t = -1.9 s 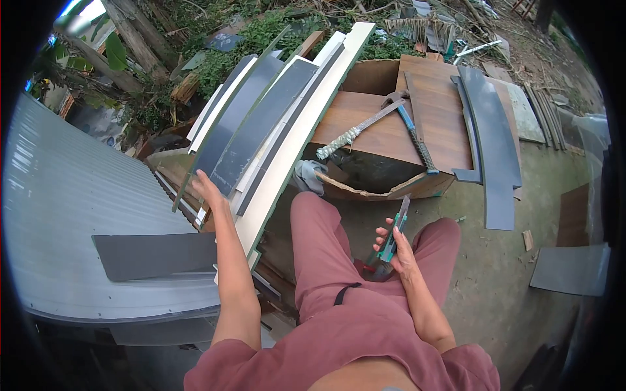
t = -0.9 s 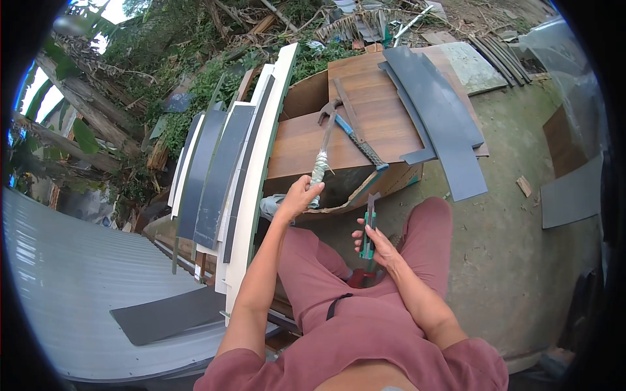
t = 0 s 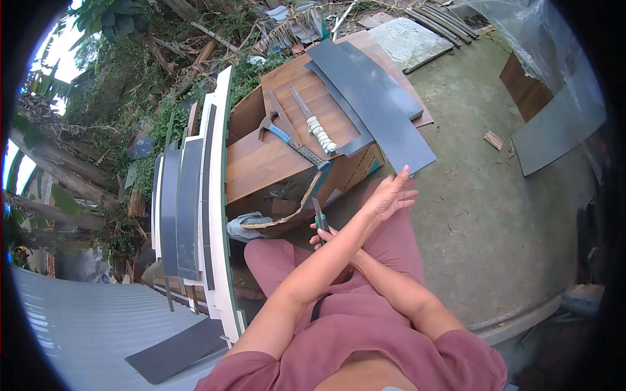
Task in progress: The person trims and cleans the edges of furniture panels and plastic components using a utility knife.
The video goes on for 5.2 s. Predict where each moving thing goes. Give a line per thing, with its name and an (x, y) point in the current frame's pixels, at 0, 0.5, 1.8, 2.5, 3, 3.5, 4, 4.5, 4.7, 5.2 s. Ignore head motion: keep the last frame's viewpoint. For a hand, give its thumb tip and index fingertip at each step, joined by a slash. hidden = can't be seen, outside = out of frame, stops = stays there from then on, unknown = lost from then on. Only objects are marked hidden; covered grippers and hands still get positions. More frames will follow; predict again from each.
green and black utility knife: (321, 223) (335, 247) (334, 235) (138, 311) (190, 261) (233, 188) (257, 176) (241, 184) (208, 217) (206, 215)
long narrow gray panel: (377, 103) (333, 112) (182, 234) (181, 254) (189, 244) (190, 244) (185, 247) (166, 242) (165, 234) (154, 238)
left hand: (406, 166)/(405, 174) (319, 171)/(334, 167) (117, 295)/(119, 284) (134, 317)/(126, 303) (140, 314)/(129, 296) (140, 316)/(131, 299) (122, 322)/(117, 305) (97, 292)/(89, 279) (89, 282)/(83, 265) (129, 297)/(71, 260)
right hand: (318, 231)/(312, 227) (325, 223)/(321, 218) (328, 225)/(327, 222) (170, 322)/(132, 302) (218, 273)/(188, 250) (244, 201)/(236, 181) (265, 185)/(262, 169) (248, 197)/(247, 177) (215, 236)/(210, 202) (204, 235)/(209, 205)

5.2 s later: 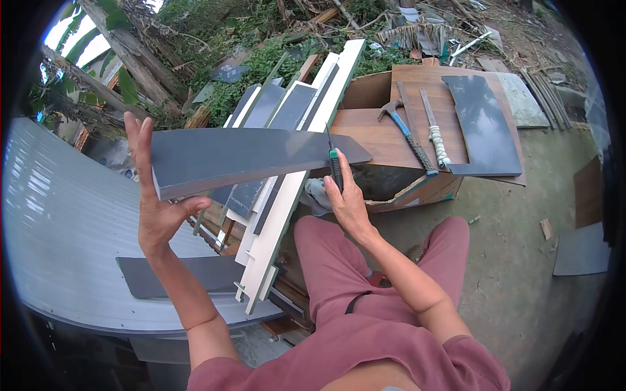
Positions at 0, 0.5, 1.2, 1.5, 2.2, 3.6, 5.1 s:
green and black utility knife: (335, 160) (289, 127) (354, 151) (369, 159) (348, 58) (401, 90) (394, 184)
long narrow gray panel: (259, 154) (261, 114) (278, 111) (284, 111) (281, 83) (265, 119) (239, 193)
left hand: (213, 205)/(149, 120) (224, 107)/(199, 61) (218, 80)/(206, 50) (215, 79)/(206, 53) (227, 36)/(197, 21) (209, 133)/(197, 110) (181, 232)/(184, 219)
right hand: (325, 178)/(338, 153) (289, 178)/(304, 108) (355, 169)/(360, 149) (368, 167)/(372, 157) (357, 103)/(365, 37) (424, 114)/(406, 79) (397, 184)/(395, 174)

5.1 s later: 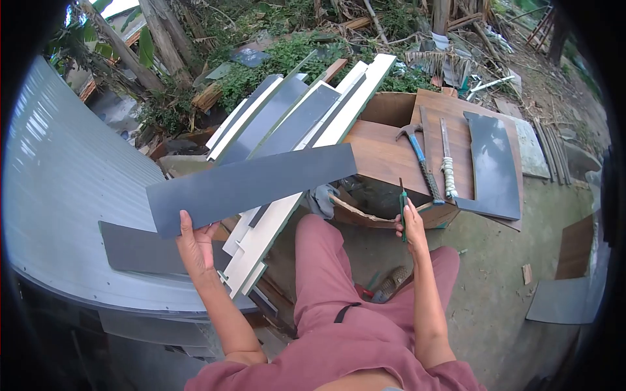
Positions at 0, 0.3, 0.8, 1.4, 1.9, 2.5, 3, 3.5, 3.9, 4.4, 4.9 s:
green and black utility knife: (403, 205) (414, 232) (413, 251) (399, 262) (403, 265) (404, 266) (405, 265) (406, 263) (407, 267) (407, 137) (377, 184)
long narrow gray panel: (254, 184) (262, 203) (244, 124) (274, 126) stops
wide gray notched panel: (494, 166) (494, 166) (494, 166) (494, 166) (494, 166) (496, 172) (503, 97) (399, 104) (332, 138) (330, 163) (328, 190)
left hand: (183, 213)/(186, 199) (193, 241)/(205, 233) (204, 164)/(215, 154) (228, 157)/(248, 156) (437, 194)/(446, 204) (467, 211)/(474, 196) (495, 110)/(482, 105) (321, 62)/(322, 86) (274, 131)/(269, 150) (269, 205)/(264, 210) (258, 232)/(249, 233)
right hand: (406, 207)/(405, 196) (418, 234)/(417, 222) (417, 254)/(416, 240) (403, 264)/(402, 252) (401, 265)/(395, 261) (401, 267)/(396, 262) (402, 267)/(396, 262) (404, 264)/(398, 259) (403, 269)/(402, 262) (421, 163)/(413, 129) (391, 217)/(390, 178)

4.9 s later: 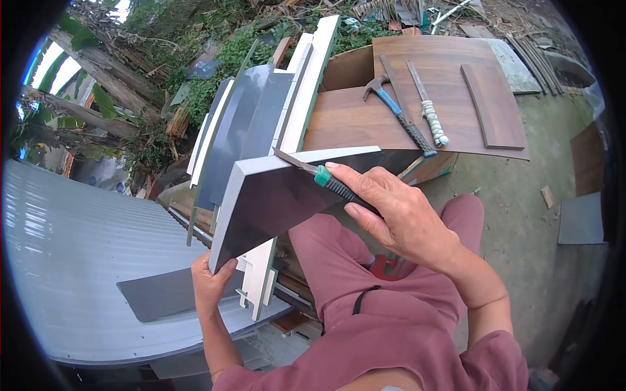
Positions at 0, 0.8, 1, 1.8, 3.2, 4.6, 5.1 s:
green and black utility knife: (325, 178) (408, 127) (362, 106) (392, 34) (358, 123) (401, 117) (420, 121)
wide gray notched panel: (284, 195) (274, 165) (290, 139) (281, 144) (304, 149) (309, 144) (313, 142)
left hand: (234, 259)/(230, 260) (230, 226)/(229, 230) (231, 178)/(231, 188) (230, 196)/(238, 178) (231, 114)/(239, 117) (232, 126)/(231, 122) (236, 123)/(235, 120)
right hand: (356, 210)/(337, 166) (410, 146)/(412, 122) (383, 137)/(371, 89) (411, 47)/(402, 25) (370, 148)/(369, 118) (410, 136)/(411, 114) (426, 118)/(419, 111)

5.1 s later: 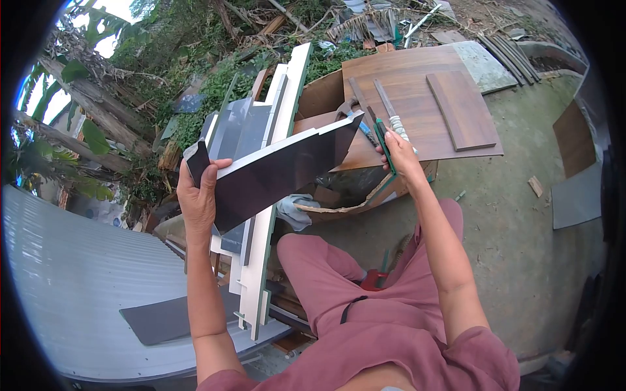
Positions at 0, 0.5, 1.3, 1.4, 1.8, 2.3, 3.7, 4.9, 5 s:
green and black utility knife: (382, 138) (365, 165) (361, 182) (370, 185) (411, 238) (382, 258) (402, 241) (412, 239) (413, 236)
wide gray notched panel: (276, 171) (275, 170) (270, 203) (266, 205) (212, 171) (234, 158) stops
small brown wood-grain panel: (462, 109) (462, 109) (462, 109) (462, 109) (462, 109) (462, 109) (467, 115) (459, 127) (460, 129)
left hand: (211, 162)/(212, 159) (204, 161)/(204, 161) (190, 219)/(198, 216) (183, 234)/(192, 230) (165, 216)/(175, 208) (179, 198)/(192, 190) (482, 155)/(469, 124) (488, 145)/(470, 114) (490, 147)/(469, 114)
right hand: (386, 134)/(381, 128) (369, 159)/(360, 164) (363, 180)/(359, 174) (376, 184)/(373, 176) (421, 237)/(413, 226) (388, 259)/(385, 251) (404, 242)/(401, 242) (412, 237)/(407, 236) (414, 236)/(410, 237)

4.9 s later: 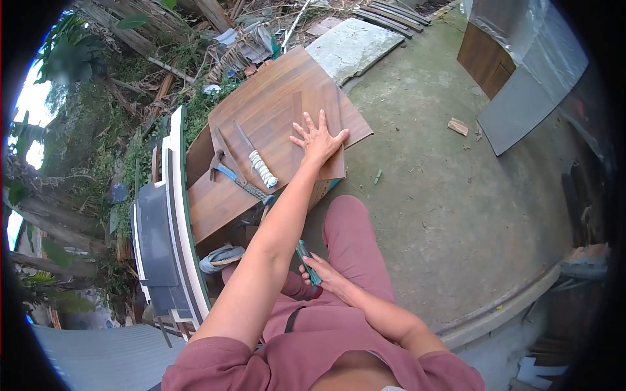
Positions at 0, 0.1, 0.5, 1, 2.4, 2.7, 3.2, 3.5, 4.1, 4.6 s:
green and black utility knife: (306, 259) (306, 255) (308, 255) (315, 252) (166, 272) (168, 270) (203, 202) (215, 204) (224, 222) (206, 246)
small brown wood-grain panel: (321, 127) (319, 130) (316, 131) (168, 222) (185, 239) (183, 240) (184, 244) (182, 246) (183, 248) (179, 257)
left hand: (348, 134)/(319, 112) (345, 137)/(315, 114) (316, 174)/(315, 149) (138, 249)/(138, 240) (174, 270)/(169, 265) (174, 272)/(169, 266) (176, 276)/(171, 270) (171, 277)/(169, 272) (170, 278)/(169, 272) (163, 274)/(162, 270)
right hand: (304, 258)/(302, 258) (307, 256)/(305, 257) (308, 254)/(309, 257) (315, 249)/(313, 254) (185, 281)/(167, 268) (187, 282)/(169, 267) (210, 209)/(205, 195) (212, 198)/(215, 205) (222, 221)/(225, 221) (205, 249)/(206, 234)

